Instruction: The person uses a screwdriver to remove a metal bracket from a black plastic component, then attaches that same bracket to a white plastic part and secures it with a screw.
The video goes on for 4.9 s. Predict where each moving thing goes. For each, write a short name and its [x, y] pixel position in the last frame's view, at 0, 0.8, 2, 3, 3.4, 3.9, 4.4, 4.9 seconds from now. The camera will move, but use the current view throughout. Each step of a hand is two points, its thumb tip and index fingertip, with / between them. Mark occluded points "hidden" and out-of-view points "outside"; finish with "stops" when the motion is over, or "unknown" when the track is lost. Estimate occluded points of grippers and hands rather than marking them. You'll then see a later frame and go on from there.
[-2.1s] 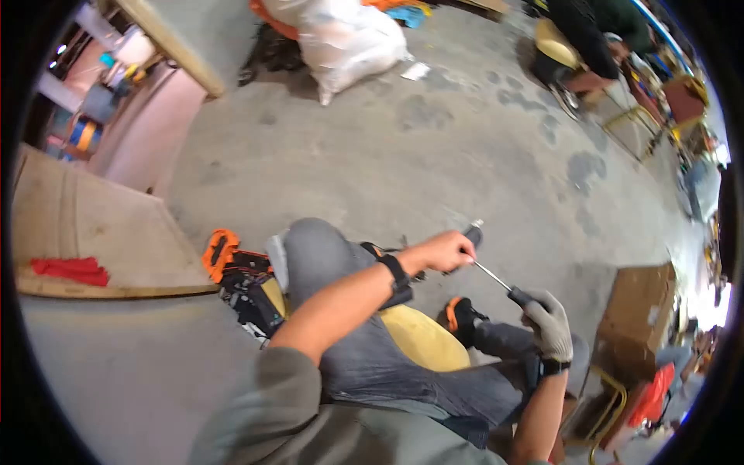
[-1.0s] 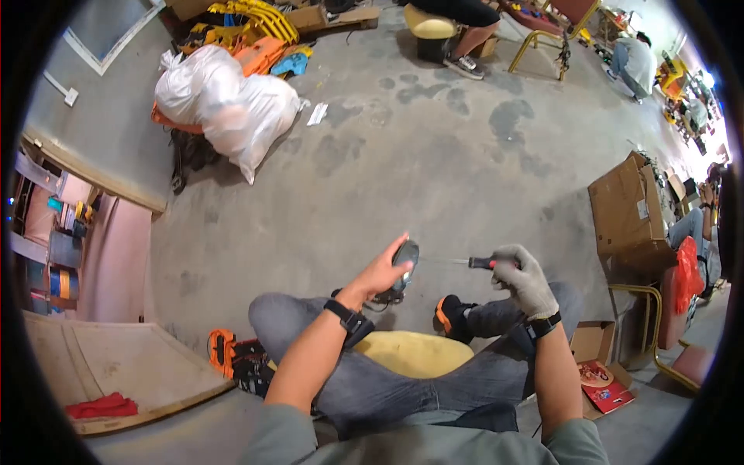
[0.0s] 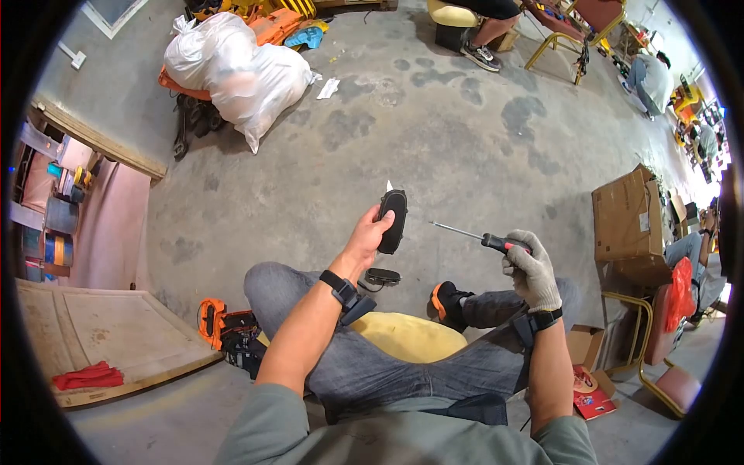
black oval plastic component with metal bracket: [392, 221] [386, 208] [365, 203] [379, 213] [390, 221] [392, 218] [393, 213] [406, 226]
left hand: [391, 208]/[395, 205] [388, 205]/[393, 194] [352, 185]/[373, 192] [377, 204]/[381, 206] [389, 214]/[390, 206] [396, 210]/[399, 205] [378, 196]/[403, 198] [401, 214]/[406, 200]

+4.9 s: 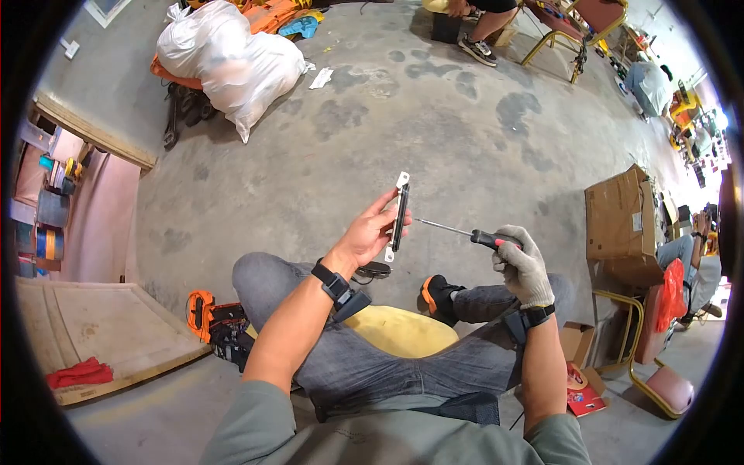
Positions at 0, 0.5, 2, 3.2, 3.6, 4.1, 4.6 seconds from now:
screwdriver with black and red handle: [473, 236] [471, 237] [463, 242] [465, 248] [461, 246] [465, 245] [468, 245]
left hand: [393, 205]/[399, 191] [402, 210]/[403, 194] [405, 216]/[405, 201] [399, 218]/[401, 204] stops
right hand: [505, 244]/[502, 231] [502, 245]/[498, 233] [495, 252]/[494, 235] [500, 246]/[491, 243] [493, 256]/[488, 245] [497, 252]/[494, 239] [501, 249]/[491, 240]

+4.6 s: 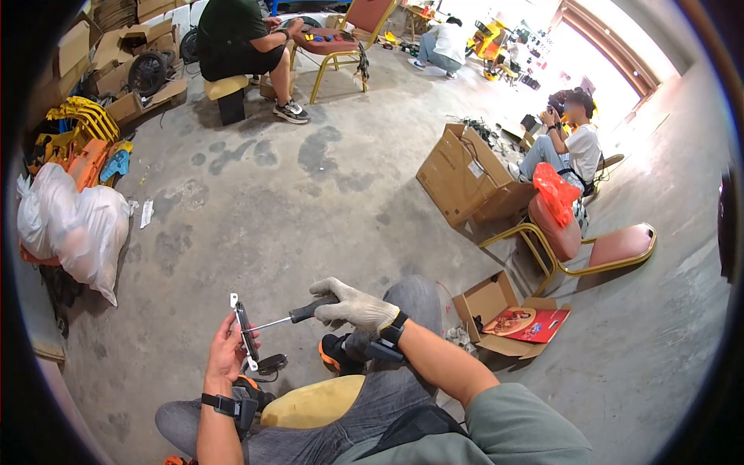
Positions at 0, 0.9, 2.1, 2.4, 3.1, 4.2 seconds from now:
black oval plastic component with metal bracket: [245, 331] [246, 331] [212, 327] [208, 322] [211, 319] [229, 325]
screwdriver with black and red handle: [293, 316] [294, 312] [305, 332] [314, 340] [313, 344] [291, 317]
left hand: [236, 324]/[237, 311] [238, 322]/[241, 312] [207, 321]/[216, 313] [208, 327]/[210, 309] [209, 322]/[208, 313] [237, 333]/[240, 324]
right hand: [318, 304]/[315, 297] [320, 307]/[315, 291] [304, 331]/[316, 329] [315, 342]/[324, 342] [314, 344]/[321, 340] [308, 311]/[308, 309]

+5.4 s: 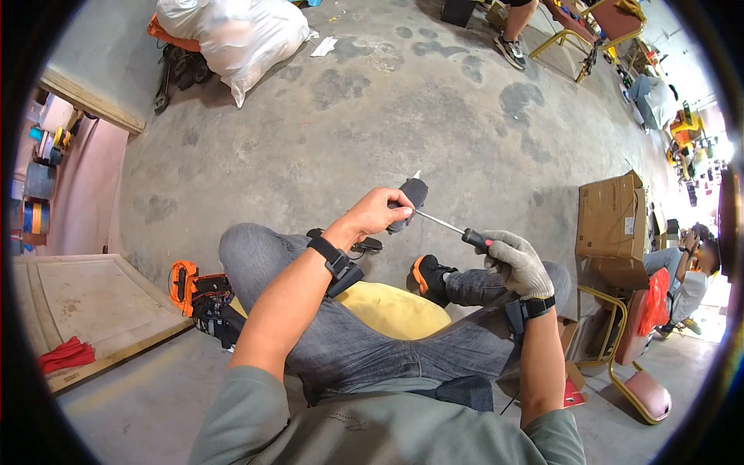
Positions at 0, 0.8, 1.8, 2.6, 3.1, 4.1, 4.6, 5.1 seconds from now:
black oval plastic component with metal bracket: [408, 201] [407, 201] [409, 202] [416, 200] [414, 203] [410, 182] [423, 194] [421, 187]
screwdriver with black and red handle: [465, 235] [465, 232] [476, 225] stops
left hand: [410, 211]/[411, 214] [409, 212]/[409, 214] [409, 201]/[407, 208] [409, 199]/[393, 205] [408, 186]/[402, 206] [413, 191]/[415, 172] [414, 192]/[431, 177] [413, 183]/[421, 170]
right hand: [495, 243]/[483, 237] [493, 243]/[487, 233] [503, 236]/[497, 228] stops

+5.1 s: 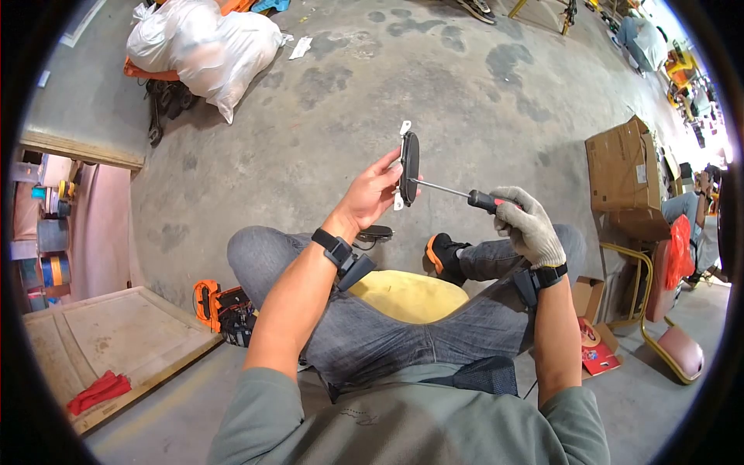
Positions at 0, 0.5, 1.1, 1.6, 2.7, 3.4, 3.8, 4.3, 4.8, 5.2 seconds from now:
black oval plastic component with metal bracket: [408, 167] [409, 167] [411, 169] [408, 169] [405, 174] [404, 175] [404, 174] [402, 164] [380, 143] [363, 150]
screwdriver with black and red handle: [471, 198] [468, 201] [468, 201] [467, 200] [461, 207] [460, 207] [461, 205] [462, 203] [448, 176] [426, 164]
left hand: [397, 165]/[406, 150] [400, 165]/[408, 150] [401, 165]/[414, 152] [405, 171]/[404, 154] [406, 179]/[401, 164] [405, 179]/[401, 164] [404, 179]/[400, 164] [402, 171]/[400, 153] [378, 149]/[379, 133] [363, 152]/[361, 140]
right hand: [503, 205]/[494, 195] [500, 209]/[493, 197] [499, 209]/[492, 197] [498, 213]/[492, 199] [497, 208]/[493, 193] [493, 211]/[490, 197] [491, 212]/[487, 197] [498, 202]/[492, 191] [483, 177]/[476, 169] [461, 157]/[452, 152]

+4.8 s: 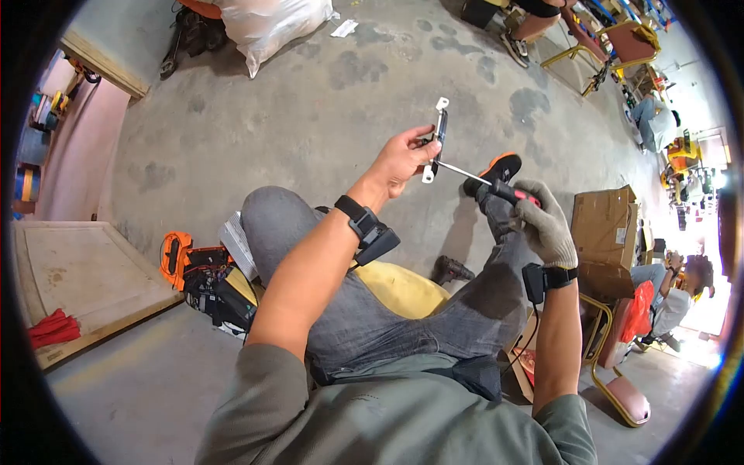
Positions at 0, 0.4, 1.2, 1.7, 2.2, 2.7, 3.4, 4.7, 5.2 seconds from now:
black oval plastic component with metal bracket: [437, 139] [414, 140] [336, 85] [329, 90] [343, 82] [383, 106] [432, 152] [428, 173] [432, 175]
screwdriver with black and red handle: [493, 186] [471, 171] [386, 166] [374, 166] [381, 164] [465, 155] [491, 216] [497, 197] [494, 198]
left hand: [438, 144]/[434, 131] [417, 142]/[412, 132] [341, 76]/[341, 79] [330, 88]/[323, 89] [345, 77]/[333, 72] [387, 116]/[393, 111] [442, 165]/[441, 161] [430, 181]/[431, 184] [433, 182]/[433, 187]
right hand: [525, 195]/[516, 188] [504, 174]/[494, 168] [392, 169]/[391, 173] [378, 169]/[379, 173] [387, 169]/[388, 174] [486, 173]/[476, 166] [511, 249]/[505, 224] [526, 207]/[522, 199] [524, 205]/[519, 197]

